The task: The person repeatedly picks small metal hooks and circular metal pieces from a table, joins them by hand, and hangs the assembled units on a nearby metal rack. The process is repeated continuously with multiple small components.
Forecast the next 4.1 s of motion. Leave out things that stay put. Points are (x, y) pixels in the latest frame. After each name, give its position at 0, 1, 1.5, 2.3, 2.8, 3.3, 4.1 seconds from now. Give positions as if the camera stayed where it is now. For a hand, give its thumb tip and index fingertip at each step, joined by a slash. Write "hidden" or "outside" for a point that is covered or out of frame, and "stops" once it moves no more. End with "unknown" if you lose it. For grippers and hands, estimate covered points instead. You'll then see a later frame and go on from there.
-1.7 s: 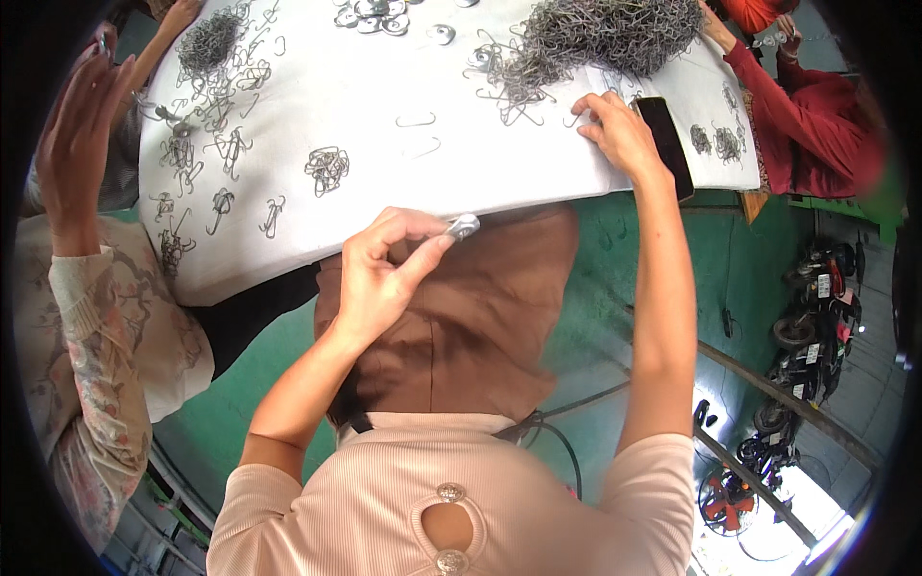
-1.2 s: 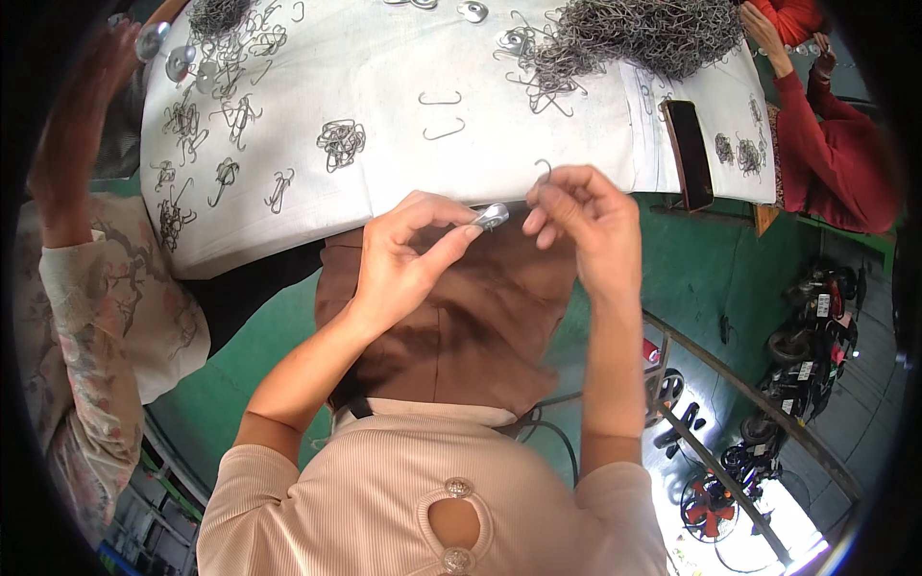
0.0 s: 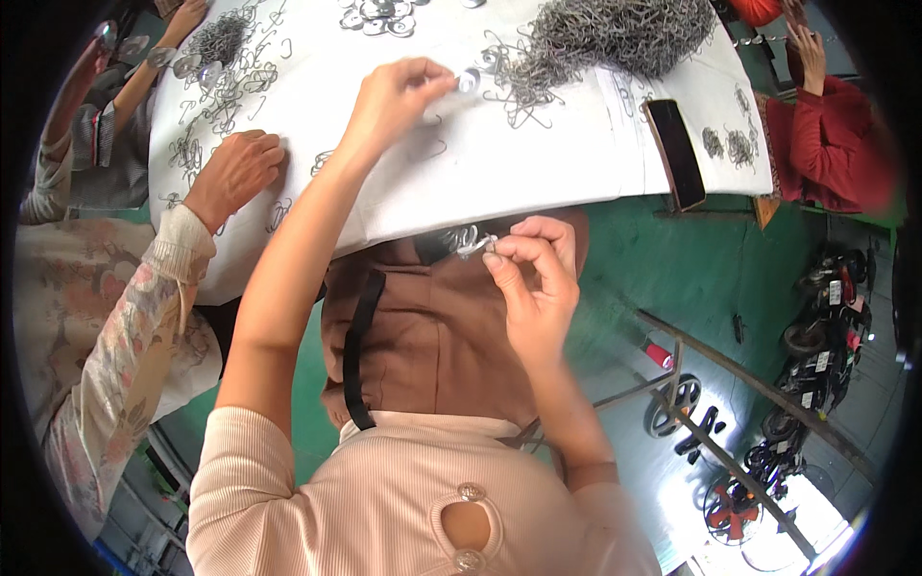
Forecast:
round metal disc: (467, 82) (464, 236) (465, 229) hidden hidden hidden hidden
round metal disc: (493, 59) (493, 59) (493, 59) (490, 59) (438, 84) (482, 218) (466, 247)
small wire hook: hidden (530, 116) (529, 191) hidden hidden hidden hidden
left hand: (452, 86)/(446, 80) (449, 253)/(447, 242) (451, 251)/(451, 237) (479, 61)/(468, 48) (440, 65)/(425, 53) (462, 228)/(464, 216) (451, 262)/(455, 244)
right hand: (487, 255)/(496, 249) (532, 117)/(546, 116) (528, 199)/(520, 198) (497, 255)/(508, 249) (492, 254)/(500, 249) (478, 244)/(487, 238) (501, 46)/(509, 48)

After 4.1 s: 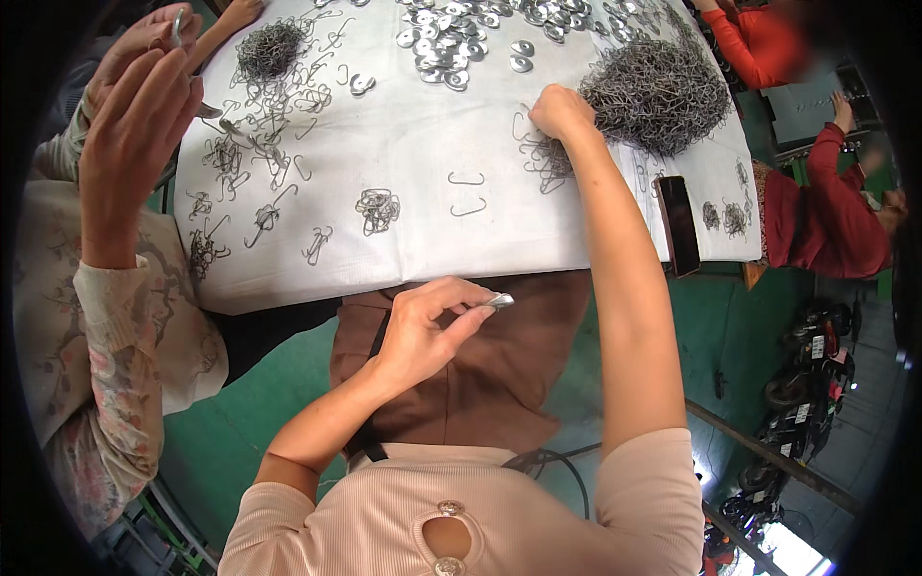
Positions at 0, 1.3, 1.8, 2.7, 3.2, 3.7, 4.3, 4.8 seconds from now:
chain of linked metal discs and hooks: (494, 304) (508, 303) (494, 298) (513, 298) (500, 304) (497, 292) (496, 290) (488, 293)
round metal disc: hidden hidden (415, 83) (518, 288) (507, 301) (503, 287) hidden hidden
round metal disc: hidden hidden hidden hidden hidden hidden (412, 92) (468, 193)
small wire hook: hidden hidden hidden hidden (550, 189) (528, 291) hidden hidden
left hand: (483, 312)/(488, 297) (449, 60)/(425, 56) (425, 87)/(414, 81) (500, 301)/(501, 287) (490, 312)/(494, 298) (486, 300)/(486, 290) (431, 124)/(426, 110) (457, 194)/(455, 191)
right hand: (537, 111)/(542, 113) (511, 314)/(528, 312) (497, 311)/(511, 311) (505, 306)/(520, 304) (554, 195)/(562, 189) (544, 278)/(538, 277) (514, 309)/(520, 301) (505, 308)/(502, 301)

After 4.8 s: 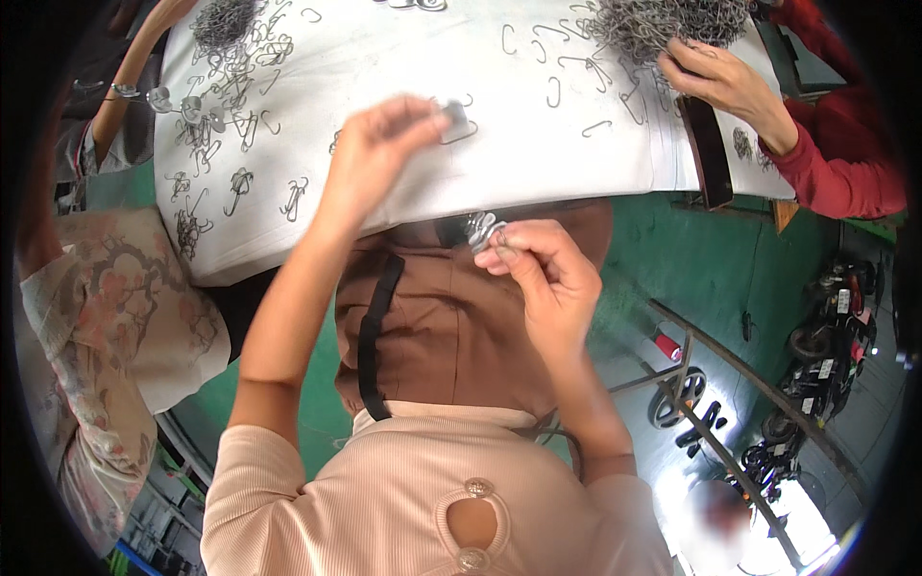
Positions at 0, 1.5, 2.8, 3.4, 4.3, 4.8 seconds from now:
chain of linked metal discs and hooks: (484, 230) (476, 220) (478, 225) (475, 216) (460, 229) (472, 234)
round metal disc: (452, 115) (480, 214) hidden hidden hidden hidden
round metal disc: hidden hidden (435, 15) (474, 202) (464, 223) (472, 228)
small wire hook: (553, 92) (521, 157) hidden hidden hidden hidden
small wire hook: hidden (478, 67) (478, 67) (478, 67) (478, 117) (489, 224)
left hand: (441, 119)/(442, 116) (465, 229)/(469, 216) (441, 13)/(435, 17) (476, 216)/(481, 196) (455, 240)/(463, 214) (465, 245)/(449, 220)
right hand: (507, 247)/(502, 240) (529, 162)/(528, 152) (483, 245)/(493, 239) (475, 231)/(485, 225) (483, 122)/(485, 122) (493, 227)/(495, 228)

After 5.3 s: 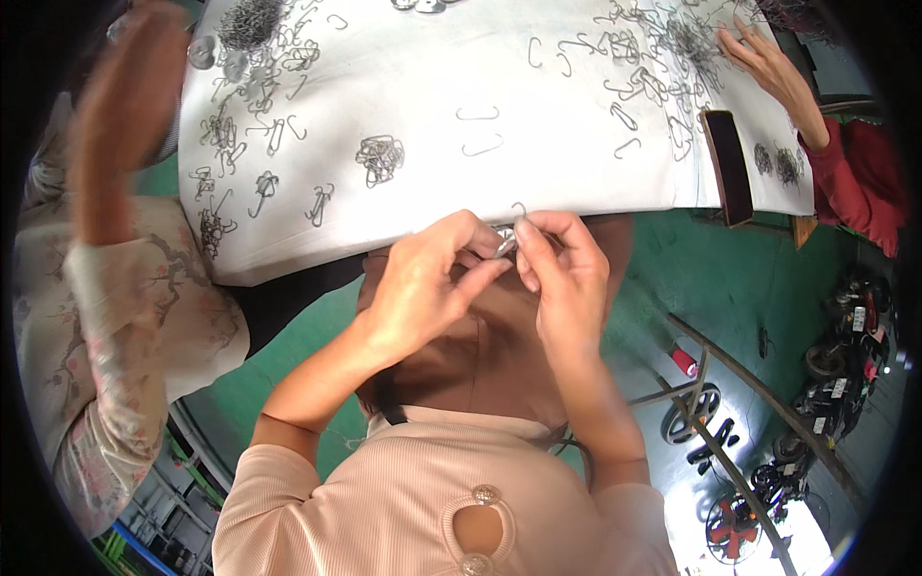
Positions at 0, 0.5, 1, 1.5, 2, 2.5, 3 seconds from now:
chain of linked metal discs and hooks: (503, 245) (508, 240) (507, 244) (501, 249) (497, 255) (513, 256) (546, 270)
round metal disc: hidden (435, 9) (475, 5) (504, 234) (502, 252) (517, 254) (549, 266)
small wire hook: (484, 148) (484, 148) (484, 148) (484, 148) (483, 149) (541, 188) (572, 254)
left hand: (498, 264)/(488, 244) (435, 12)/(409, 11) (470, 14)/(457, 1) (484, 245)/(495, 214) (480, 262)/(495, 239) (496, 266)/(512, 242) (534, 278)/(545, 250)
right hand: (520, 232)/(521, 230) (520, 261)/(526, 255) (514, 264)/(516, 260) (506, 259)/(512, 254) (507, 156)/(510, 150) (548, 193)/(541, 192) (563, 273)/(572, 268)

